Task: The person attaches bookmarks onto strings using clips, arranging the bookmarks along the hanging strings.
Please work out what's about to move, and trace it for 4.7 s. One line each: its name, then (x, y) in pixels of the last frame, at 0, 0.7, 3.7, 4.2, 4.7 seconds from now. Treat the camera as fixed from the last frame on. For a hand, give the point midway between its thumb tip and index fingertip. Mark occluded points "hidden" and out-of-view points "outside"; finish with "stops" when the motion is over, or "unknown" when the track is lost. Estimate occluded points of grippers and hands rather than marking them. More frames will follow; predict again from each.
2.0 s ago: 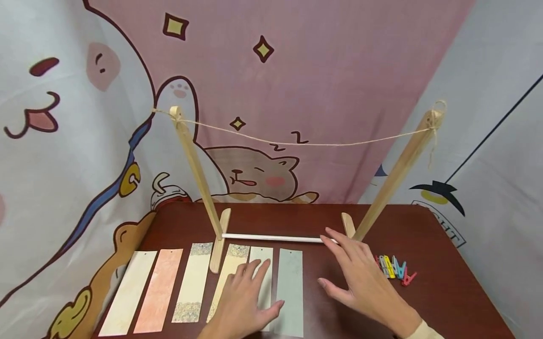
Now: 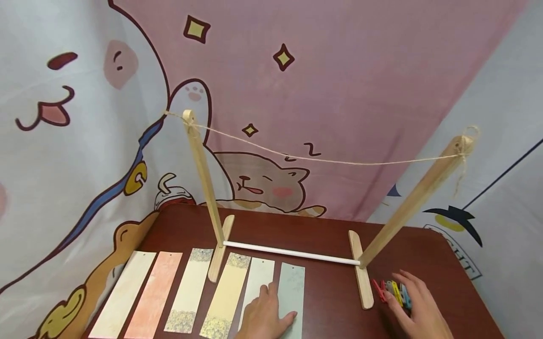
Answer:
gray-green bookmark: (292, 299) (292, 299) (293, 299) (294, 296) (310, 284)
red clip: hidden hidden hidden (429, 303) (428, 272)
left hand: (292, 301) (292, 306) (287, 304) (291, 301) (304, 288)
right hand: (396, 283) (405, 289) unknown

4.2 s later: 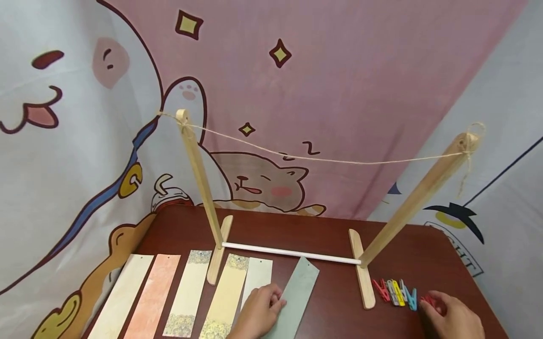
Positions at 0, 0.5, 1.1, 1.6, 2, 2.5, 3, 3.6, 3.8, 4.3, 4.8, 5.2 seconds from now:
gray-green bookmark: (294, 299) (311, 286) (325, 268) (340, 256) (345, 248) (353, 239) (360, 233) (371, 228) (372, 225) (383, 224) (389, 223) (392, 221)
red clip: (431, 302) (430, 271) (436, 244) (439, 223) (439, 209) (441, 197) (436, 189) (439, 179) (440, 174) (447, 163) (452, 151) (451, 146)
left hand: (291, 303) (305, 290) (318, 273) (330, 264) (334, 256) (341, 248) (347, 243) (354, 234) (355, 231) (365, 230) (371, 228) (375, 226)
right hand: (437, 306) (441, 269) (452, 239) (459, 218) (461, 203) (462, 192) (459, 182) (465, 172) (466, 167) (473, 157) (481, 144) (478, 138)

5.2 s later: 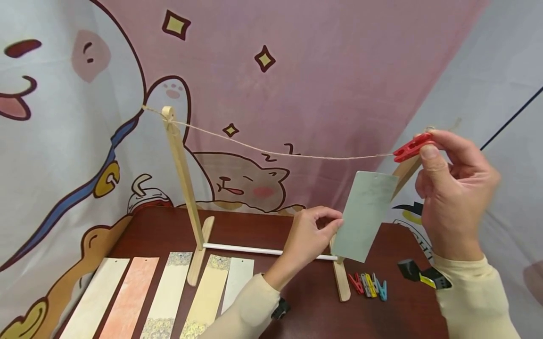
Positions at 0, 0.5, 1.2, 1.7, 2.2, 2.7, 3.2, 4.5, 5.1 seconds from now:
gray-green bookmark: (365, 216) (368, 211) (374, 210) (377, 209) (376, 209) (373, 208) (374, 202) stops
red clip: (412, 147) (407, 152) (400, 159) (401, 162) (400, 162) (394, 166) (389, 162) stops
left hand: (350, 221) (354, 217) (358, 216) (361, 216) (360, 216) (358, 217) (346, 216) (296, 233) (277, 240)
right hand: (433, 141) (427, 144) (417, 152) (417, 154) (415, 156) (411, 160) (413, 169) (415, 208) (405, 228)

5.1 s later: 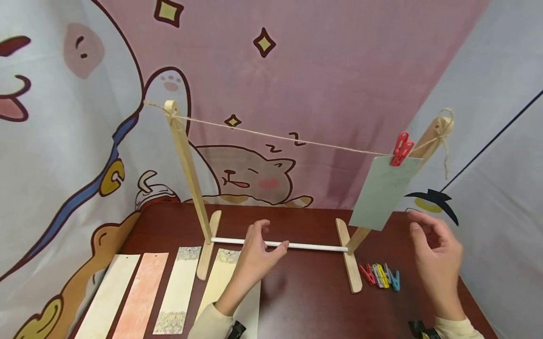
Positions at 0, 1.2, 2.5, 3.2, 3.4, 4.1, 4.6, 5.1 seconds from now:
pale green bookmark: (251, 304) (251, 304) (251, 304) (250, 293) stops
left hand: (285, 234) (260, 256) (251, 283) (249, 287) (250, 287) stops
right hand: (420, 218) (416, 242) (409, 266) (405, 270) (406, 272) (407, 278) stops

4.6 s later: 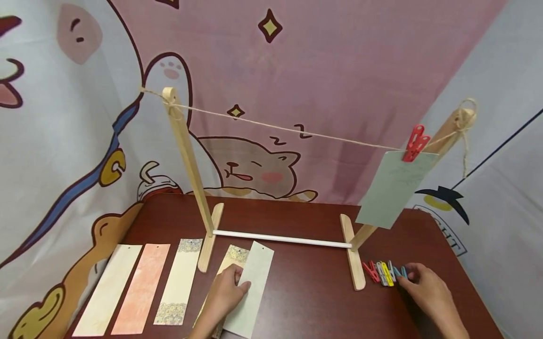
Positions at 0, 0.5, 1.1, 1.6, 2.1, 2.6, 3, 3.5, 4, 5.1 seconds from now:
pale green bookmark: (251, 289) (252, 288) (258, 280) (260, 278) (261, 276) (267, 269) (273, 264) (275, 257) (283, 250) (306, 227)
blue clip: (401, 274) (402, 271) (404, 266) (406, 252) (403, 246) (405, 246) (399, 241) (392, 238) (380, 231) (376, 201)
left hand: (252, 280) (253, 279) (259, 274) (261, 272) (263, 269) (266, 265) (270, 260) (270, 255) (278, 249) (298, 228)
right hand: (411, 276) (410, 277) (415, 268) (413, 249) (410, 243) (415, 238) (410, 235) (404, 232) (392, 226) (391, 196)

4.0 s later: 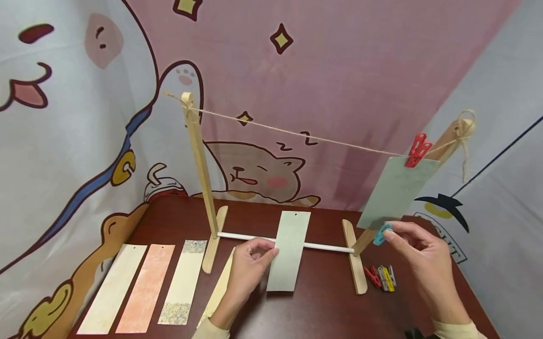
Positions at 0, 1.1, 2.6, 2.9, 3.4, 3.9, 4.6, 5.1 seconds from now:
pale green bookmark: (288, 251) (312, 228) (338, 215) (343, 211) (350, 209) (352, 204) (355, 200) (354, 197)
blue clip: (383, 234) (379, 204) (388, 173) (393, 162) (396, 152) (390, 143) (380, 142) (373, 146)
left hand: (283, 251) (303, 229) (329, 215) (332, 213) (338, 210) (341, 206) (344, 201) (342, 199)
right hand: (394, 229) (394, 200) (407, 165) (411, 156) (414, 144) (406, 137) (395, 132) (386, 136)

